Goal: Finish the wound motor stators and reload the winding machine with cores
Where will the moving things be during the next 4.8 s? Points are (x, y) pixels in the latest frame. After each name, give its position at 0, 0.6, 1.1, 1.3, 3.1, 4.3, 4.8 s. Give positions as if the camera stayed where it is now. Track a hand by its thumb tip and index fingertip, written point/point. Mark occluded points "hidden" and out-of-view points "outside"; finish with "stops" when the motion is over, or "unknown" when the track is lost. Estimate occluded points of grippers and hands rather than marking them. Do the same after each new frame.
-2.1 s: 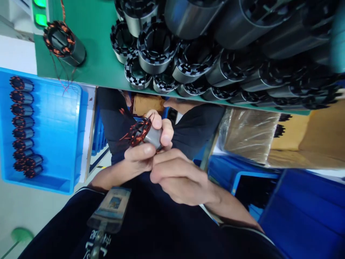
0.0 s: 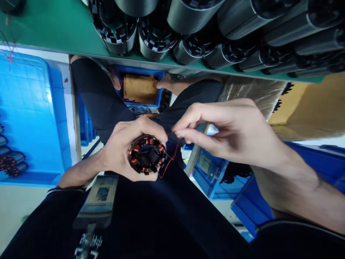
copper-wound motor stator: (147, 154) (137, 126) (139, 134) (142, 144) (159, 135) (137, 132) (114, 123)
left hand: (162, 174)/(173, 137) (173, 139)/(160, 108) (159, 137)/(146, 118) (161, 147)/(155, 127) (167, 146)/(178, 125) (130, 126)/(139, 119) (126, 134)/(121, 108)
right hand: (169, 133)/(176, 139) (168, 134)/(160, 137) (167, 146)/(160, 131) (160, 142)/(159, 133) (198, 147)/(201, 143) unknown

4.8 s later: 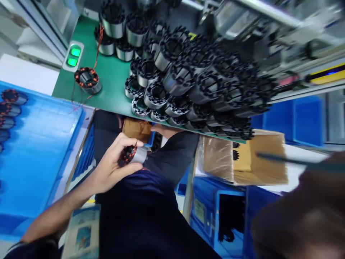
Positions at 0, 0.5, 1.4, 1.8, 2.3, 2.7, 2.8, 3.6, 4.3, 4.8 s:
copper-wound motor stator: (134, 155) (149, 154) (146, 140) (148, 146) (143, 148) (141, 146) (138, 143) (133, 139) (141, 150) (146, 153)
blue-handled wire cutters: (215, 116) (193, 161) (168, 163) (164, 165) (159, 164) (154, 157) (149, 150) (144, 135) (161, 159) (162, 165)
left hand: (139, 163)/(141, 146) (158, 163)/(158, 148) (150, 145)/(141, 142) (154, 153)/(141, 151) (147, 154)/(139, 153) (145, 150)/(137, 149) (142, 146)/(135, 145) (136, 144)/(133, 137) (140, 150)/(145, 146) (149, 165)/(151, 146)

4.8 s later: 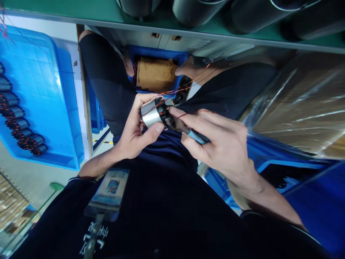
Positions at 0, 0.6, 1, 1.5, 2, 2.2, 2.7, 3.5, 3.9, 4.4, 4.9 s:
copper-wound motor stator: (154, 114) (154, 113) (154, 114) (157, 118) (157, 119) (155, 119) (153, 123) (42, 129) (40, 133) (36, 133) (31, 133)
blue-handled wire cutters: (187, 129) (185, 127) (186, 123) (186, 128) (187, 127) (187, 126) (183, 130) (160, 114) (157, 118) (148, 122) (164, 129)
left hand: (159, 134)/(165, 99) (149, 120)/(158, 96) (155, 128)/(153, 105) (151, 126)/(155, 110) (151, 126)/(154, 113) (148, 124)/(152, 112) (153, 129)/(155, 114) (54, 130)/(40, 125) (48, 134)/(38, 129) (32, 117)/outside outside
right hand: (183, 129)/(165, 112) (183, 126)/(163, 105) (176, 124)/(164, 109) (179, 125)/(164, 99) (180, 125)/(166, 97) (180, 125)/(164, 100) (177, 125)/(161, 115) (152, 118)/(148, 107) (149, 123)/(148, 111) (146, 124)/(139, 115) (156, 129)/(151, 125)

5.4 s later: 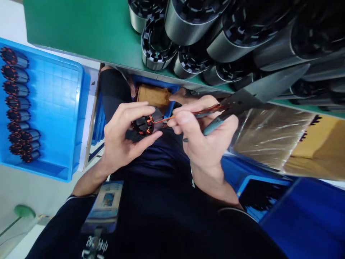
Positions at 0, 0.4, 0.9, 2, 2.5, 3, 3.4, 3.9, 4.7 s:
copper-wound motor stator: (147, 122) (156, 122) (148, 113) hidden (145, 109) (154, 124) (152, 127) (153, 127) (152, 109)
blue-handled wire cutters: (237, 103) (216, 108) (178, 139) (164, 119) (159, 110) (174, 122) (180, 133) (179, 140) (165, 112)
left hand: (162, 140)/(157, 111) (157, 131)/(149, 122) (157, 125)/(142, 118) unknown
right hand: (170, 107)/(166, 115) (167, 110)/(160, 116) (174, 141)/(163, 134) (158, 120)/(158, 127) (153, 106)/(155, 116) (160, 134)/(160, 131) (170, 135)/(161, 123) (174, 142)/(161, 124) (158, 115)/(166, 118)

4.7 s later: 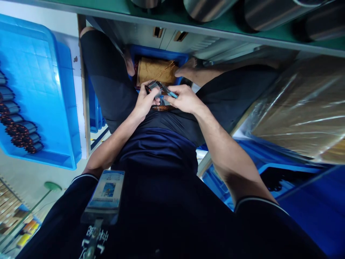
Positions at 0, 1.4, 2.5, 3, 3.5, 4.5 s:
copper-wound motor stator: (154, 89) (161, 110) (157, 115) (160, 119) (154, 108) (91, 110)
blue-handled wire cutters: (168, 92) (191, 114) (186, 119) (182, 124) (171, 108) (149, 106)
left hand: (159, 84)/(151, 82) (164, 121)/(163, 99) (147, 112)/(153, 109) (150, 118)/(158, 112) (150, 96)/(148, 102) (97, 130)/(90, 122)
right hand: (160, 97)/(169, 100) (184, 114)/(171, 86) (178, 122)/(168, 94) (181, 124)/(164, 96) (166, 111)/(155, 96) (131, 125)/(131, 115)

